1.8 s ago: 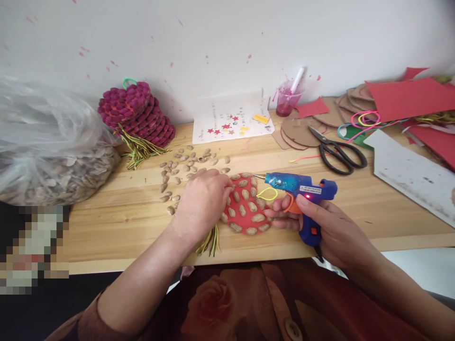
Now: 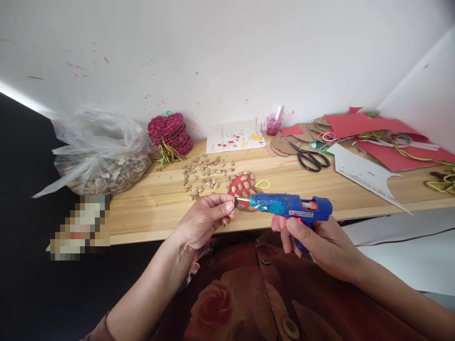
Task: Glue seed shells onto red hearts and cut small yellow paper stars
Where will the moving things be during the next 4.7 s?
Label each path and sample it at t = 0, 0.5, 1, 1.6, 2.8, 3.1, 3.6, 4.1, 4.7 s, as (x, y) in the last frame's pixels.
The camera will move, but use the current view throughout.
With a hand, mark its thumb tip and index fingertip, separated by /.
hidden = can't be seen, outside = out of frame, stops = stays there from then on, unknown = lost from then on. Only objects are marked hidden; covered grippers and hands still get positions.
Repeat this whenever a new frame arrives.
blue hot glue gun: (293, 207) (294, 207) (293, 207) (294, 207) (292, 214) (292, 214) (292, 214) (289, 210) (289, 172)
left hand: (236, 204)/(232, 209) (238, 205)/(234, 209) (238, 205)/(234, 210) (238, 205)/(234, 210) (233, 204)/(229, 202) (235, 204)/(231, 202) (235, 203)/(230, 202) (235, 200)/(230, 203) (233, 181)/(233, 181)
right hand: (285, 219)/(278, 230) (284, 219)/(281, 233) (284, 218)/(282, 233) (285, 218)/(284, 232) (285, 225)/(281, 241) (284, 225)/(287, 248) (285, 225)/(285, 245) (280, 222)/(282, 241) (282, 172)/(278, 183)

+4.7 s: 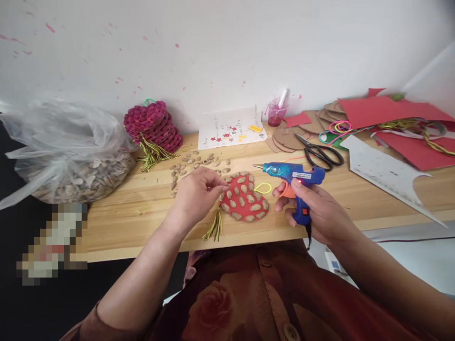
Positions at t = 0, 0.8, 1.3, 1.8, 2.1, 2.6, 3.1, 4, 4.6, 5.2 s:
blue hot glue gun: (297, 178) (286, 174) stops
left hand: (227, 188)/(227, 188) (230, 182)/(234, 186) (230, 183)/(232, 187) (226, 182)/(231, 183) (225, 181)/(229, 183) (228, 182)/(230, 185) (229, 182)/(231, 185) (229, 182)/(232, 185) (218, 193)/(235, 184) (231, 195)/(234, 192)
right hand: (289, 180)/(282, 190) (280, 176)/(276, 187) (279, 177)/(273, 188) (279, 177)/(274, 188) (280, 177)/(274, 189) (279, 177)/(273, 188) (278, 178)/(273, 188) (278, 178)/(274, 189) (278, 177)/(274, 188) (276, 181)/(272, 188)

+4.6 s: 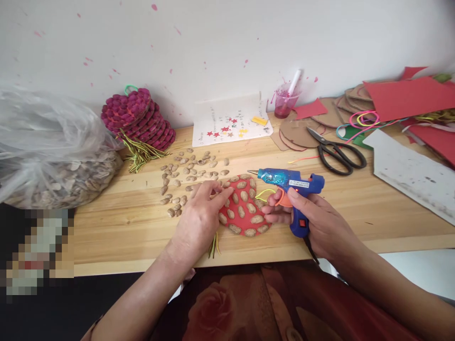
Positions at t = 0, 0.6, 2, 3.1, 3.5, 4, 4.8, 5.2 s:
blue hot glue gun: (296, 186) (295, 186) (296, 186) (293, 185) (294, 185) (295, 185) (298, 191) (304, 194)
left hand: (214, 201)/(233, 190) (230, 203)/(233, 198) (178, 153)/(182, 153) (186, 154)/(190, 152) (188, 155)/(192, 153) (190, 154)/(191, 156) (216, 201)/(216, 203) (240, 221)/(238, 224)
right hand: (287, 188)/(280, 200) (284, 193)/(278, 199) (281, 198)/(281, 197) (285, 189)/(278, 195) (283, 190)/(279, 194) (281, 191)/(276, 196) (288, 195)/(282, 205) (295, 197)/(285, 205)

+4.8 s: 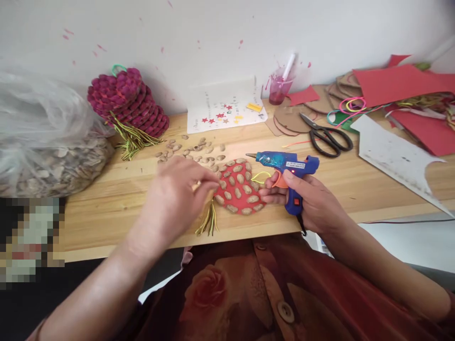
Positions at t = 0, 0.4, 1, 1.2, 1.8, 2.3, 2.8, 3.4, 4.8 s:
red heart with shells and tassel: (238, 187) (238, 187) (238, 187) (238, 187) (238, 187) (238, 187) (238, 187) (243, 188) (248, 193)
left hand: (214, 181)/(214, 183) (237, 201)/(235, 204) (231, 198)/(230, 200) (229, 197)/(230, 200) (244, 203)/(239, 207) (234, 197)/(229, 202) (236, 200)/(227, 205) (230, 200)/(229, 203) (237, 207)/(239, 205)

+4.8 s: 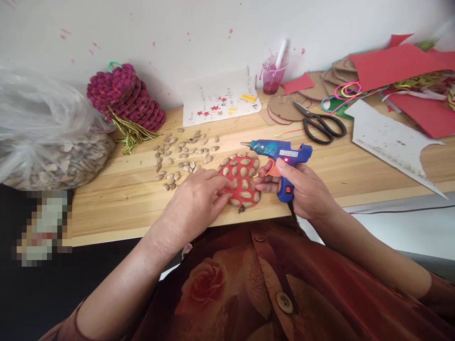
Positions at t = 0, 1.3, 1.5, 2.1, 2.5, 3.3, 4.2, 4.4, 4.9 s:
tan seed shell: (241, 209) (247, 208) (240, 208) (220, 207) (215, 207) (218, 207) hidden hidden hidden
left hand: (229, 193)/(231, 192) (238, 211)/(250, 206) (240, 214)/(250, 209) (217, 209)/(221, 207) (207, 203)/(211, 204) (215, 206)/(217, 208) (232, 188)/(233, 192) (229, 188)/(231, 189) (223, 185)/(228, 187)

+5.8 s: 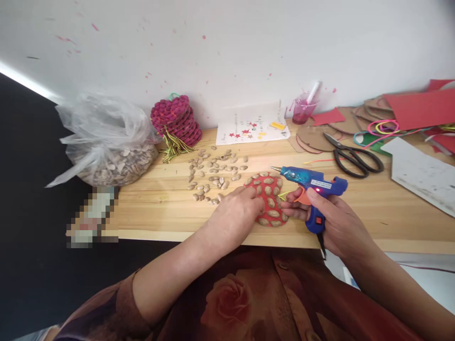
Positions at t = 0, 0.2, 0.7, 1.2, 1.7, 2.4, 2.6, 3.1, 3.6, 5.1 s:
blue hot glue gun: (317, 186) (317, 186) (316, 185) (318, 186) (317, 186) (318, 185) (320, 186) (340, 222) (341, 247) (329, 209)
tan seed shell: hidden hidden hidden hidden hidden hidden hidden (253, 201) (248, 214) (249, 206)
left hand: (258, 207)/(257, 215) (257, 208)/(256, 216) (254, 206)/(257, 211) (256, 211)/(256, 213) (258, 210)/(256, 215) (257, 208)/(255, 214) (256, 204)/(259, 210) (255, 207)/(250, 205) (250, 223)/(242, 222) (252, 205)/(248, 202)
right hand: (305, 188)/(298, 195) (305, 189)/(298, 194) (306, 189)/(299, 195) (307, 188)/(300, 196) (307, 190)/(300, 197) (307, 189)/(300, 196) (308, 189)/(300, 197) (324, 234)/(307, 238) (327, 265)/(307, 270) (300, 217)/(301, 214)

